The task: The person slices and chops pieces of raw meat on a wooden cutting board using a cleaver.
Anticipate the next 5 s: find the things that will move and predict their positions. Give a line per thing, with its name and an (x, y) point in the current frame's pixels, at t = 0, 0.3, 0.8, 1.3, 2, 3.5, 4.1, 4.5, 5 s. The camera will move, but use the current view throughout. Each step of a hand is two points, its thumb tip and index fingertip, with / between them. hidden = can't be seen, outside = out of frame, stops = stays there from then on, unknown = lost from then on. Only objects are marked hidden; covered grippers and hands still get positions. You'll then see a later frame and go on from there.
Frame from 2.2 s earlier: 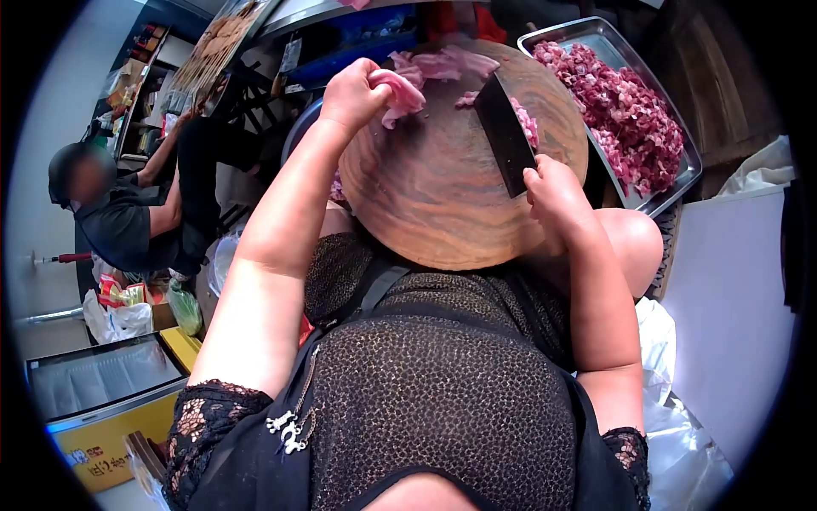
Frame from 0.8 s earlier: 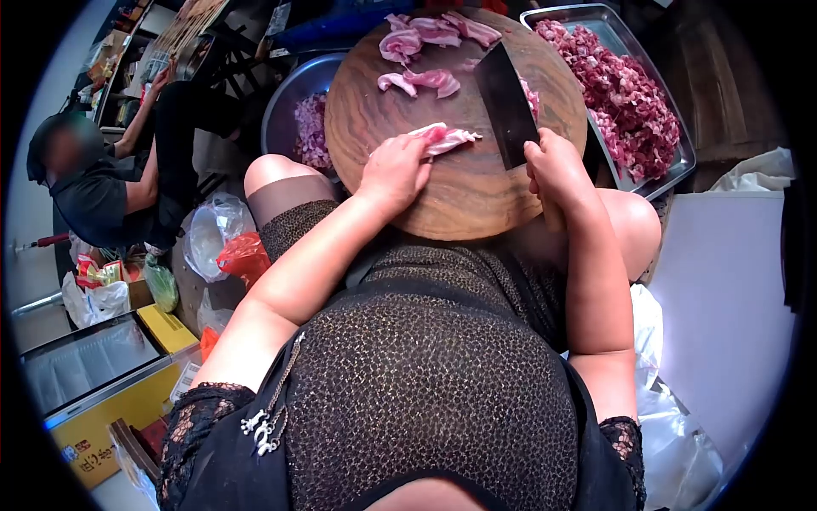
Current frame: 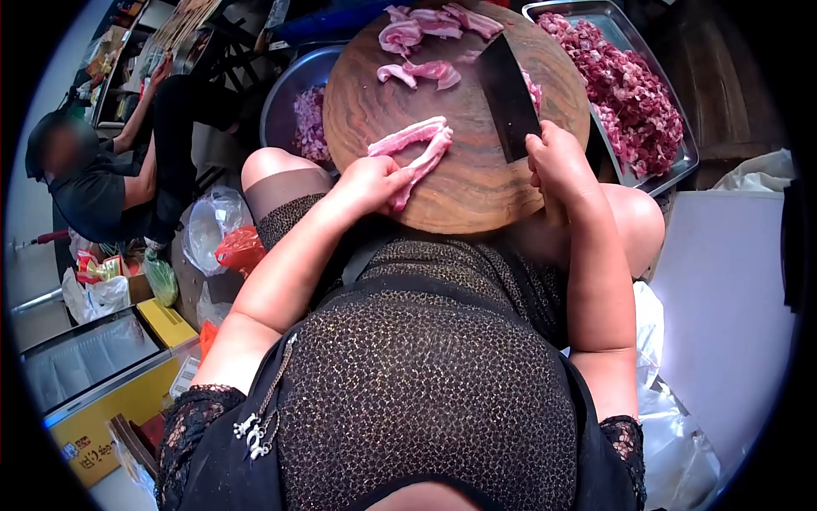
dark steel cleaver: (508, 97) (508, 97) (509, 98) (509, 97) (507, 94) (509, 133) (452, 135) (431, 138) (432, 136)
long folded pork belly strip: (421, 148) (421, 158) (423, 157) (418, 160) stops
curled pork belly strip: (426, 73) (426, 73) (426, 73) (426, 73) (377, 54) (397, 137) (397, 139) hidden hidden
left hand: (412, 177)/(406, 190) (428, 130)/(420, 113) (433, 144)/(429, 132) (435, 106)/(440, 91) (368, 24)/(383, 33) (427, 124)/(423, 90) (410, 133)/(408, 115) (412, 141)/(423, 126) (433, 151)/(437, 123)
right hand: (528, 138)/(531, 146) (531, 138)/(532, 146) (531, 137)/(533, 144) (532, 137)/(534, 145) (530, 137)/(531, 143) (536, 184)/(546, 184) (489, 192)/(494, 184) (480, 197)/(481, 191) (480, 192)/(482, 192)

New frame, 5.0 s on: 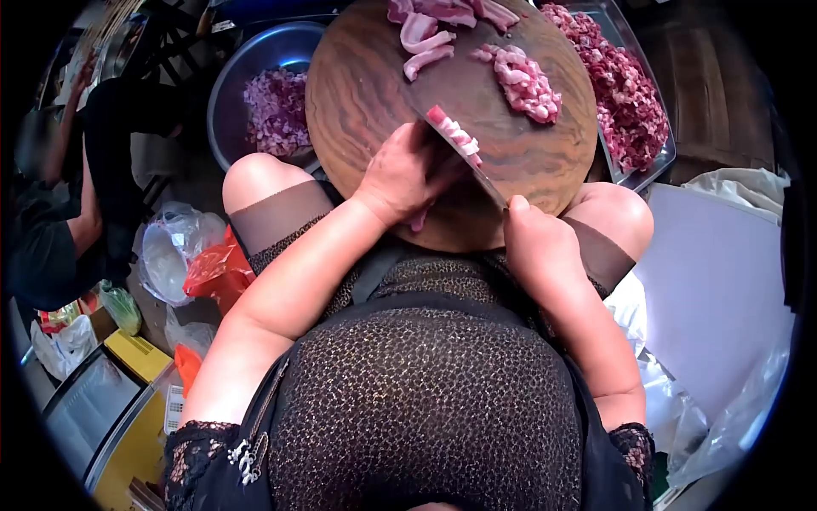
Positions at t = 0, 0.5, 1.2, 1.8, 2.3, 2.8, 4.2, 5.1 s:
dark steel cleaver: (460, 152) (460, 144) (446, 159) (496, 156) (414, 148) (484, 167) (443, 191) (403, 163)
long folded pork belly strip: (435, 180) (436, 185) (430, 185) (428, 181) (425, 193) (422, 187) (420, 197) (421, 202)
left hand: (460, 169)/(465, 137) (456, 174)/(452, 144) (449, 177)/(453, 158) (429, 168)/(425, 146) (435, 183)/(438, 165) (411, 184)/(413, 165) (411, 200)/(412, 182) (419, 200)/(423, 180)
right hand: (518, 219)/(519, 220) (524, 199)/(529, 196) (511, 222)/(512, 221) (532, 218)/(542, 220) (481, 198)/(480, 193) (521, 229)/(531, 229) (500, 244)/(510, 241) (474, 203)/(478, 200)

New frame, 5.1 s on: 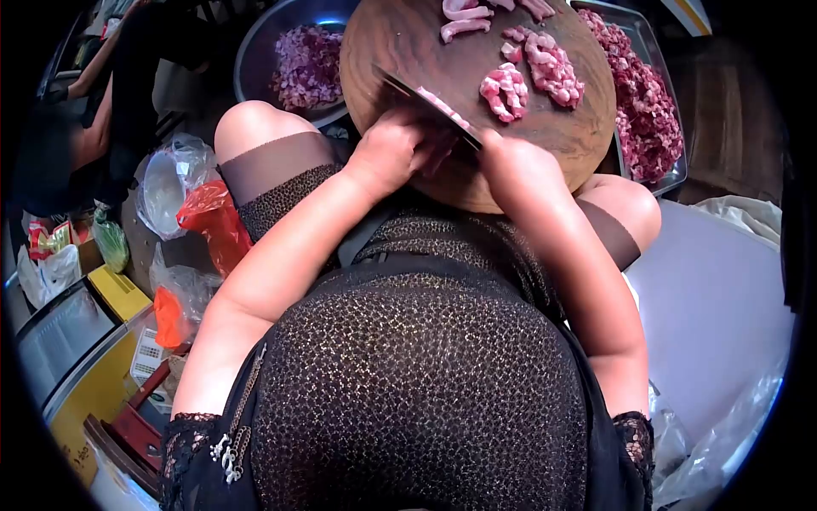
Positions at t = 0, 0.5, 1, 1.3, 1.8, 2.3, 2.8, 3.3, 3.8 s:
dark steel cleaver: (426, 106) (456, 164) (391, 96) (475, 139) (406, 116) (467, 103) (479, 135) (424, 142) (540, 94)
long folded pork belly strip: (435, 152) (431, 150) (430, 155) (419, 147) (421, 163) (425, 158) (435, 152) hidden hidden
left hand: (435, 147)/(442, 128) (431, 152)/(436, 138) (422, 152)/(422, 128) (398, 155)/(401, 136) (414, 162)/(420, 152) (399, 112)/(398, 106) (424, 171)/(417, 162) (432, 169)/(441, 156) (409, 141)/(413, 132)
right hand: (489, 156)/(493, 155) (504, 206)/(510, 208) (451, 143)/(464, 143) (515, 201)/(526, 200) (453, 170)/(467, 167) (503, 173)/(509, 165) (506, 199)/(516, 195) (476, 203)/(482, 203) (564, 153)/(568, 148)

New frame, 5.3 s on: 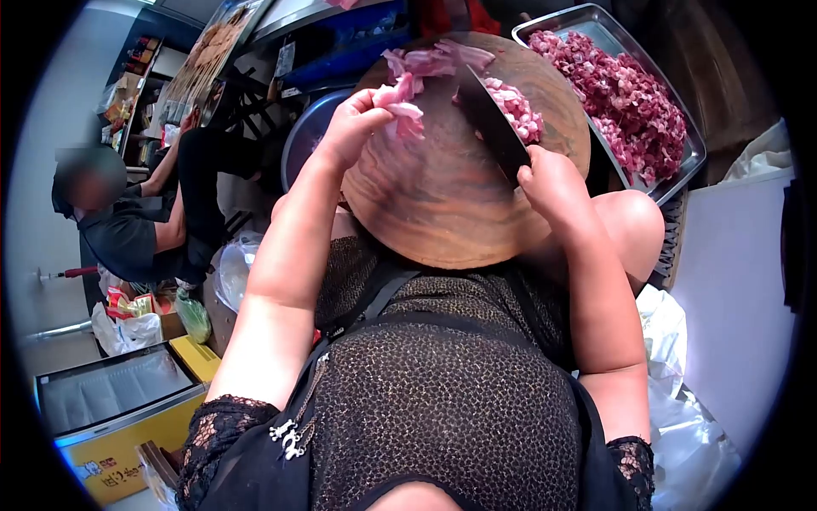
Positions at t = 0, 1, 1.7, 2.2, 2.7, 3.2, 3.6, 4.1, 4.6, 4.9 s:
dark steel cleaver: (493, 125) (491, 128) (492, 127) (493, 127) (476, 144) (490, 126) (488, 127) (481, 129) (454, 144) (449, 164)
pair of pork belly strips: (401, 106) (439, 171) (438, 170) (437, 173) (436, 173) (435, 177) stops
short pork belly strip: hidden hidden hidden hidden (408, 83) (409, 73) (408, 120) (419, 145) (420, 155) (412, 175)
left hand: (389, 114)/(402, 98) (440, 152)/(422, 141) (420, 210)/(421, 195) (434, 169)/(436, 158) (429, 200)/(423, 181) (416, 90)/(404, 93) (396, 141)/(393, 141) (429, 147)/(423, 136) (423, 157)/(418, 143) (420, 187)/(418, 180)
right hand: (530, 167)/(527, 162) (526, 168)/(525, 166) (523, 171)/(524, 163) (526, 167)/(529, 159) (508, 179)/(508, 181) (526, 169)/(530, 163) (525, 170)/(530, 165) (519, 176)/(513, 172) (500, 188)/(501, 174) (497, 194)/(490, 180)

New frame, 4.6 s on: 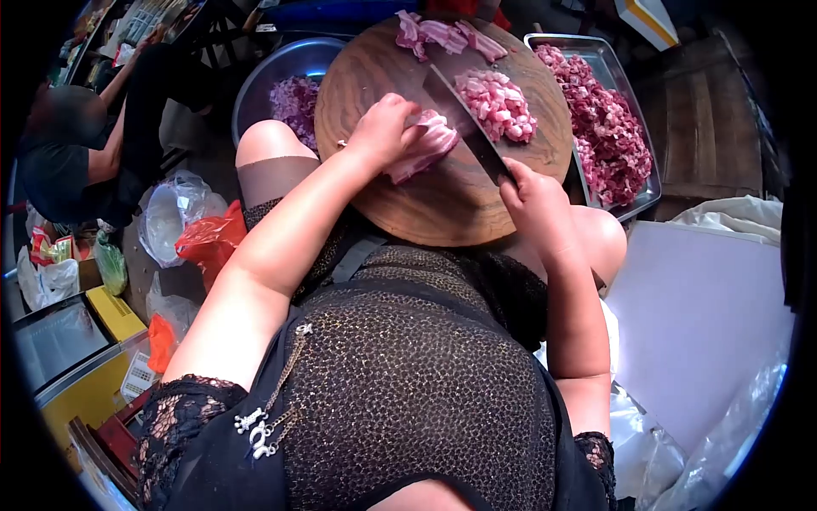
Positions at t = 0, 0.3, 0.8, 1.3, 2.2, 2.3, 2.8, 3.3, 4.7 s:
dark steel cleaver: (466, 124) (451, 141) (455, 140) (439, 123) (396, 109) (390, 100) (444, 160) (385, 106) (474, 146)
pair of pork belly strips: (425, 148) (421, 153) (429, 140) (434, 144) (422, 153) (421, 154) (421, 153) (417, 155) (401, 161)
short pork belly strip: (425, 124) (410, 142) hidden hidden hidden hidden hidden hidden hidden
left hand: (421, 126)/(417, 111) (409, 156)/(407, 148) (438, 149)/(445, 130) (438, 151)/(444, 138) (429, 160)/(434, 145) (429, 158)/(434, 146) (424, 164)/(430, 149) (421, 163)/(426, 150) (401, 172)/(403, 146)
right hand: (502, 178)/(502, 165) (493, 182)/(487, 167) (501, 183)/(501, 178) (489, 167)/(494, 169) (444, 142)/(444, 140) (445, 144)/(447, 143) (487, 204)/(494, 207) (440, 150)/(441, 150) (492, 207)/(500, 205)

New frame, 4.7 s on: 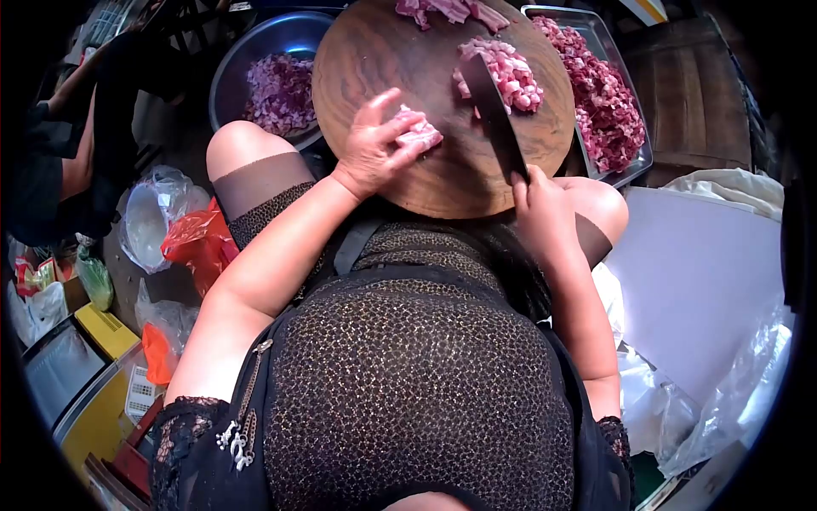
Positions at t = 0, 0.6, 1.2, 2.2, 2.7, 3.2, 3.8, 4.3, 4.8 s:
dark steel cleaver: (493, 116) (401, 110) (469, 135) (464, 118) (419, 137) (415, 101) (364, 98) (518, 75) (509, 85)
pair of pork belly strips: (416, 132) (413, 138) (407, 139) (413, 146) (412, 148) (384, 136) (388, 129) hidden hidden
pile of diced pork: (506, 75) (506, 75) (506, 75) (506, 75) (506, 75) (506, 75) (506, 75) (518, 78) (525, 76)
left hand: (416, 144)/(418, 117) (417, 149)/(426, 137) (410, 154)/(400, 117) (416, 162)/(407, 122) (415, 151)/(430, 140) (372, 151)/(365, 111) (388, 150)/(389, 137) (453, 89)/(480, 78) (436, 10)/outside
right hand: (514, 178)/(519, 175) (458, 154)/(458, 155) (505, 192)/(513, 189) (489, 183)/(493, 172) (461, 196)/(469, 198) (458, 162)/(461, 156) (419, 148)/(419, 150) (540, 123)/(538, 123) (540, 129)/(537, 138)

